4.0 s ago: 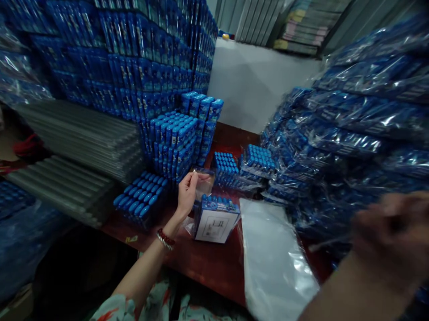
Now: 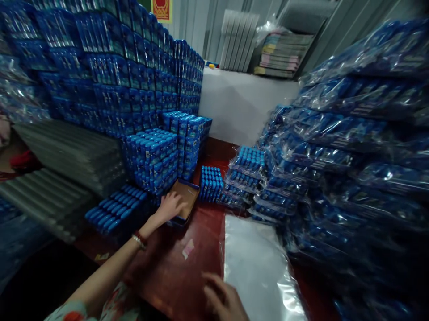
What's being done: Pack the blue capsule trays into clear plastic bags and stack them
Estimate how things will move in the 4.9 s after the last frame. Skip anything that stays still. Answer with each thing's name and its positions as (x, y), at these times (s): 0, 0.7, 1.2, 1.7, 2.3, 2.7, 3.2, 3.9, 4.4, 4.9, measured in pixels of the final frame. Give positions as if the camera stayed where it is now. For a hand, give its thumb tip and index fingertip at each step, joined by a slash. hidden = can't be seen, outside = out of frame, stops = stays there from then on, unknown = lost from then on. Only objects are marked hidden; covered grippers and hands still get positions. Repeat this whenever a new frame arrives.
shallow blue cardboard tray: (182, 200) (177, 197) (192, 264) (187, 260) (187, 260) (187, 260) (185, 284) (179, 307) stops
block of blue capsules: (212, 178) (212, 178) (212, 178) (209, 177) (205, 221) (196, 257) (193, 257) (189, 272) stops
left hand: (187, 205)/(186, 201) (164, 223)/(174, 224) (187, 294)/(192, 282) unknown
right hand: (206, 286)/(202, 278) (193, 229)/(192, 229) (219, 187)/(220, 186) (218, 177)/(215, 178) (207, 236)/(217, 226) (199, 276)/(212, 260) (190, 291)/(210, 258) (205, 275)/(213, 249) (208, 237)/(205, 234) (302, 261)/(297, 275)

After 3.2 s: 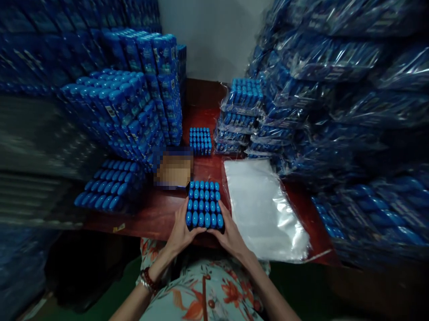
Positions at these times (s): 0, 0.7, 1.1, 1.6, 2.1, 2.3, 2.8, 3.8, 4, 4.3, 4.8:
shallow blue cardboard tray: (204, 226) (204, 242) stops
block of blue capsules: (204, 204) (205, 217) stops
clear plastic bag: (261, 210) (261, 210) (261, 210) (261, 210) (261, 210) (261, 210) (272, 210) (258, 200) (238, 190) (223, 185) (219, 184)
left hand: (204, 226)/(189, 197) (206, 218)/(200, 192) (214, 226)/(215, 204) (203, 218)/(201, 197) (245, 229)/(246, 219) (264, 236)/(261, 225) (269, 233)/(263, 212) (239, 168)/(238, 174) (235, 164)/(223, 179) (225, 160)/(224, 166) (211, 164)/(212, 167)
right hand: (209, 228)/(220, 201) (220, 215)/(222, 194) (213, 185)/(209, 183) (304, 180)/(298, 191) (321, 271)/(323, 280) (292, 229)/(292, 233) (275, 219)/(274, 225) (249, 176)/(253, 175) (249, 166)/(253, 178) (232, 163)/(242, 178) (231, 170)/(234, 172)

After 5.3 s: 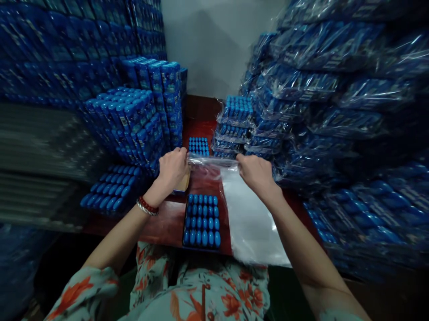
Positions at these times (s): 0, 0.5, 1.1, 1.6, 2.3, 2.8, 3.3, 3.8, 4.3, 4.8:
shallow blue cardboard tray: (202, 245) (202, 245) (196, 274) (196, 275) (198, 273) (199, 268) stops
block of blue capsules: (202, 219) (202, 219) (198, 245) (197, 246) (199, 245) (199, 238) stops
clear plastic bag: (212, 177) (200, 180) (201, 188) (200, 190) (200, 190) (199, 190) (199, 189) (200, 188) (198, 185) (197, 185)
left hand: (186, 155)/(183, 159) (185, 201)/(189, 205) (181, 204)/(185, 208) (180, 213)/(182, 218) (184, 222)/(189, 218) (183, 213)/(184, 218) (180, 207)/(182, 211) (184, 207)/(184, 211) (180, 210)/(183, 214) (180, 218)/(177, 214)
right hand: (244, 163)/(239, 162) (217, 192)/(212, 191) (216, 204)/(210, 207) (215, 215)/(214, 210) (218, 213)/(220, 207) (220, 217)/(215, 216) (222, 206)/(220, 204) (217, 213)/(215, 214) (220, 204)/(221, 210) (221, 223)/(221, 211)

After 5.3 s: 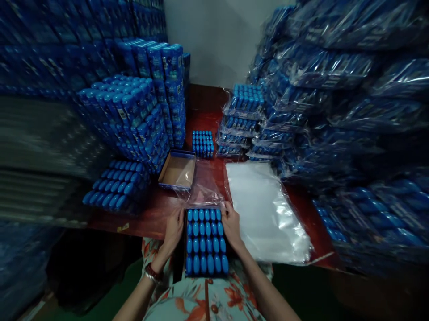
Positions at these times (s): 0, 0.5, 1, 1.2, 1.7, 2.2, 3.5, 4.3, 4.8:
shallow blue cardboard tray: (206, 271) (206, 271) (206, 271) (206, 271) (206, 271) (205, 272) (207, 212) stops
block of blue capsules: (206, 240) (206, 240) (206, 240) (206, 240) (206, 240) (205, 240) (209, 190) (204, 189) (206, 190)
clear plastic bag: (202, 185) (202, 186) (203, 187) (202, 187) (206, 210) (205, 230) (210, 193) (206, 190) (207, 191)
left hand: (183, 209)/(189, 210) (186, 210)/(189, 212) (182, 211)/(183, 218) (182, 208)/(183, 212) (168, 251)/(181, 245) (177, 287)/(177, 296) (198, 159)/(194, 150) (186, 145)/(191, 147) (193, 156)/(170, 134)
right hand: (222, 204)/(218, 207) (221, 203)/(221, 207) (225, 221)/(223, 223) (223, 208)/(224, 196) (239, 260)/(225, 250) (233, 283)/(230, 289) (249, 147)/(247, 156) (200, 161)/(188, 151) (194, 155)/(195, 157)

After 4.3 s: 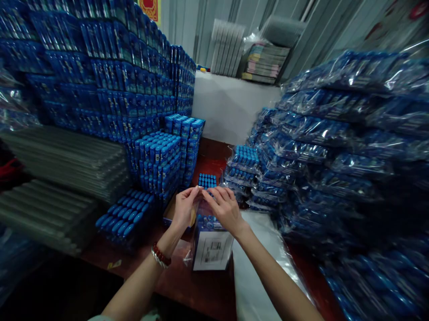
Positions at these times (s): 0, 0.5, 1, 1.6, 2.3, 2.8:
left hand: (202, 187)/(204, 189) (205, 196)/(190, 176) (202, 194)/(184, 178) (199, 193)/(181, 179) (193, 193)/(178, 179) (194, 192)/(183, 176)
right hand: (210, 201)/(202, 192) (205, 196)/(206, 197) (205, 196)/(204, 199) (246, 170)/(243, 167) (299, 162)/(295, 163) (228, 265)/(206, 233)

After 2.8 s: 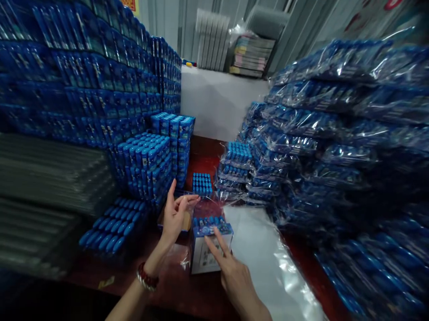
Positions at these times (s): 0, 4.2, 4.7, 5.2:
shallow blue cardboard tray: (210, 252) hidden (245, 148) (247, 147)
block of blue capsules: (212, 226) hidden (246, 139) (248, 138)
clear plastic bag: (210, 230) hidden (246, 142) (248, 142)

